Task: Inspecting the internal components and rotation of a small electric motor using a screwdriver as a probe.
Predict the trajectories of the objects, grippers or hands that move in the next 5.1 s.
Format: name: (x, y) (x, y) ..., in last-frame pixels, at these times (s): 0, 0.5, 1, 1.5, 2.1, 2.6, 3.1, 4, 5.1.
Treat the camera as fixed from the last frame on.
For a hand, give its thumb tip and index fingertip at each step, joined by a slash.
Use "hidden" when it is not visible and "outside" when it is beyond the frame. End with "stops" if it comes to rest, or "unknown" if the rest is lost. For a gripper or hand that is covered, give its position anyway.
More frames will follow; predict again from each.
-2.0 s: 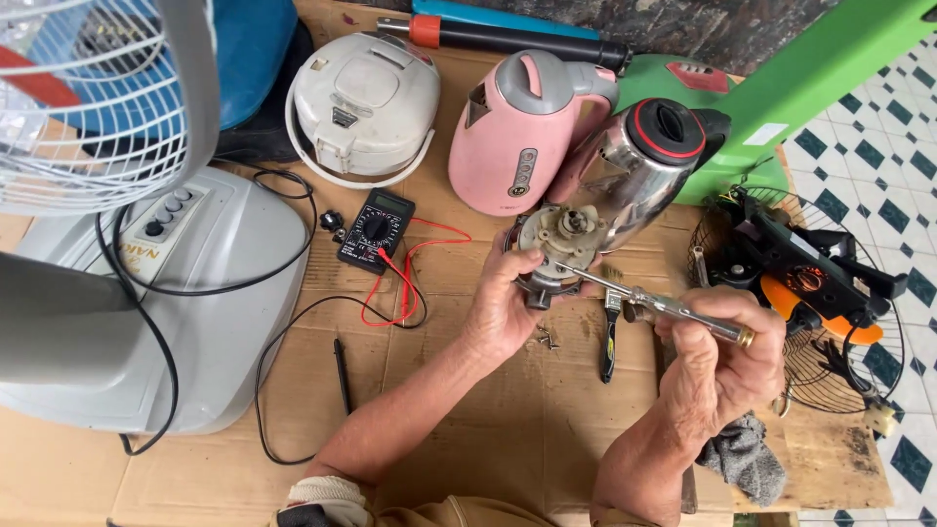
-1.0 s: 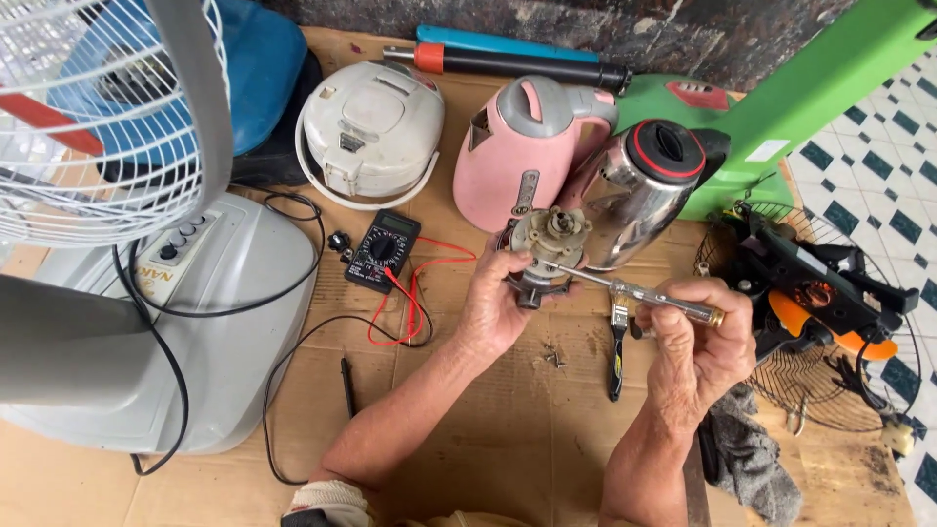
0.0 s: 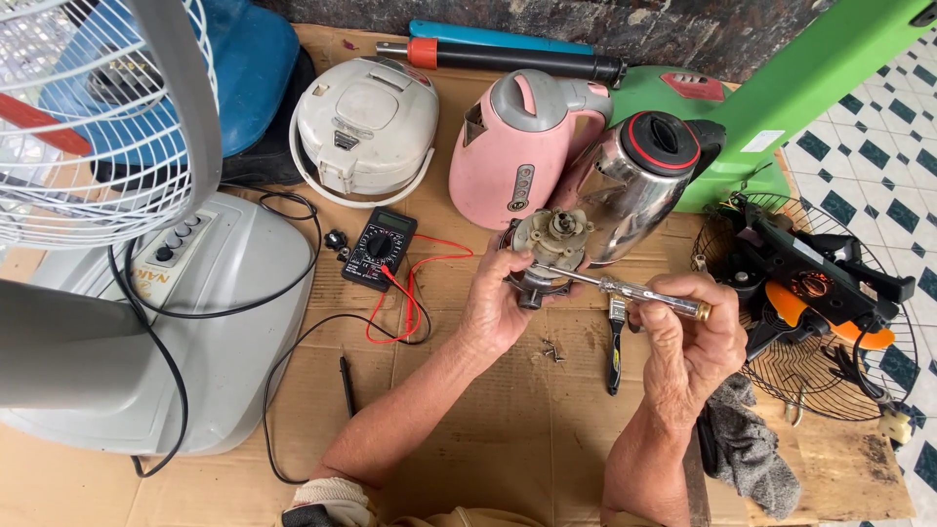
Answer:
clear-handled tester screwdriver: (632, 291) (635, 286) (639, 285) (634, 286) (631, 285) (682, 292) (636, 285) (627, 285) (636, 288)
left hand: (542, 249)/(537, 217) (546, 260)/(533, 221) (546, 259)/(531, 224) (538, 256)/(521, 217) (534, 256)/(526, 223) (531, 254)/(526, 228) (535, 256)/(526, 228) (537, 253)/(517, 222) (542, 254)/(530, 225)
right hand: (651, 299)/(664, 289) (657, 295)/(668, 286) (665, 297)/(668, 285) (664, 302)/(666, 284) (663, 299)/(664, 286) (729, 309)/(728, 300) (668, 295)/(671, 283) (654, 294)/(654, 293) (655, 296)/(658, 288)

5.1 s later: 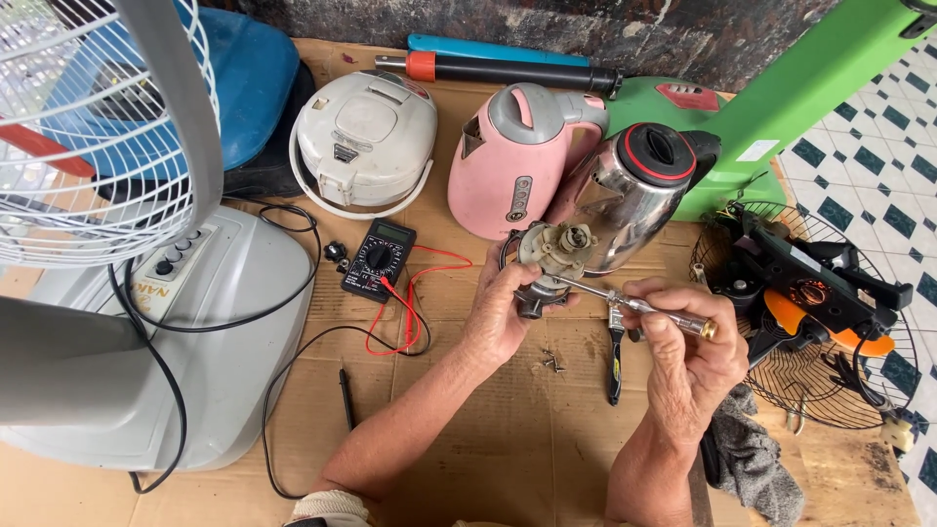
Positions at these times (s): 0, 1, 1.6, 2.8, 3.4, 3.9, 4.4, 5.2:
clear-handled tester screwdriver: (634, 303) (635, 303) (636, 304) (636, 307) (637, 310) (644, 320) stops
left hand: (540, 268)/(528, 239) (543, 277)/(532, 244) (542, 278)/(532, 246) (545, 276)/(534, 244) (544, 275)/(531, 247) (551, 285)/(536, 258) (551, 281)/(533, 256) (551, 277)/(534, 247)
right hand: (653, 311)/(655, 302) (656, 309)/(657, 305) (659, 308)/(658, 305) (659, 310)/(659, 307) (662, 313)/(663, 310) stops

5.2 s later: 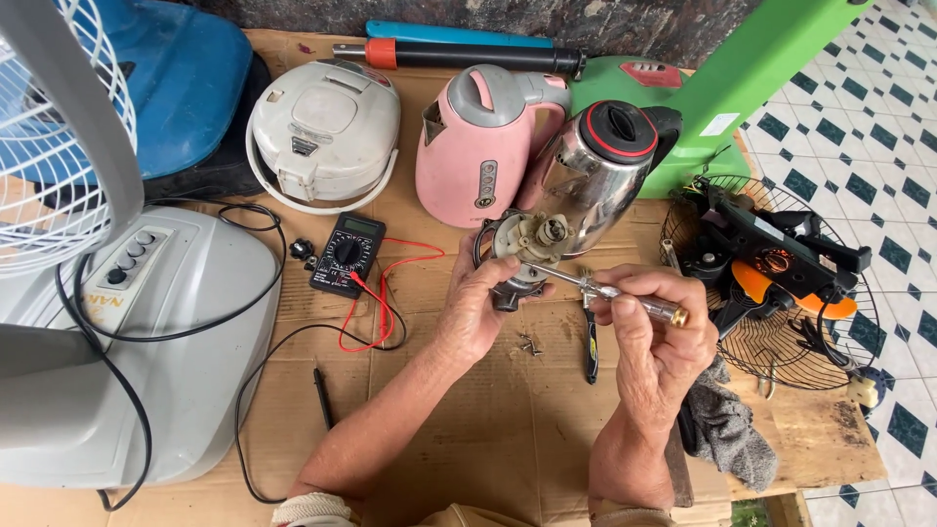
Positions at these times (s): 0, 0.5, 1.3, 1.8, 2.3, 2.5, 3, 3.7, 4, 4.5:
small electric motor with cream plastic gearbox: (524, 253) (526, 256) (511, 253) (502, 251) (504, 252) (502, 252) (490, 253) (493, 266) (493, 258) (493, 254)
left hand: (520, 259)/(503, 230) (517, 262)/(505, 231) (478, 242)/(482, 236) (475, 253)/(469, 244) (479, 256)/(472, 244) (479, 254)/(472, 236) (455, 267)/(445, 210) (459, 286)/(447, 207) (467, 283)/(450, 209) (472, 274)/(440, 213)
right hand: (624, 297)/(626, 290) (634, 282)/(664, 270) (537, 281)/(542, 264) (513, 263)/(521, 264) (512, 262)/(520, 271) (515, 264)/(520, 274) (516, 293)/(526, 298) (503, 304)/(515, 319) (504, 296)/(509, 310) (504, 292)/(506, 301)

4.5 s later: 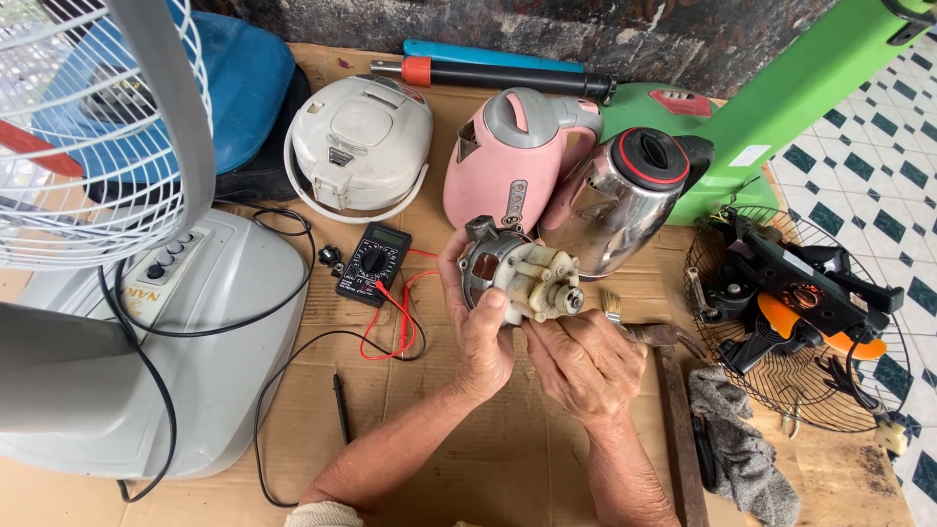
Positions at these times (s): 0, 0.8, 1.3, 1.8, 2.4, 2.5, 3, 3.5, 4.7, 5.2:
left hand: (499, 294)/(469, 231) (502, 284)/(459, 230) (503, 290)/(451, 232) (500, 291)/(445, 238) (499, 285)/(444, 235) (508, 288)/(443, 237) (511, 293)/(441, 242) (518, 300)/(442, 246) stops
right hand: (530, 314)/(531, 323) (532, 306)/(538, 311) (528, 307)/(540, 307) (545, 304)/(545, 303) stops

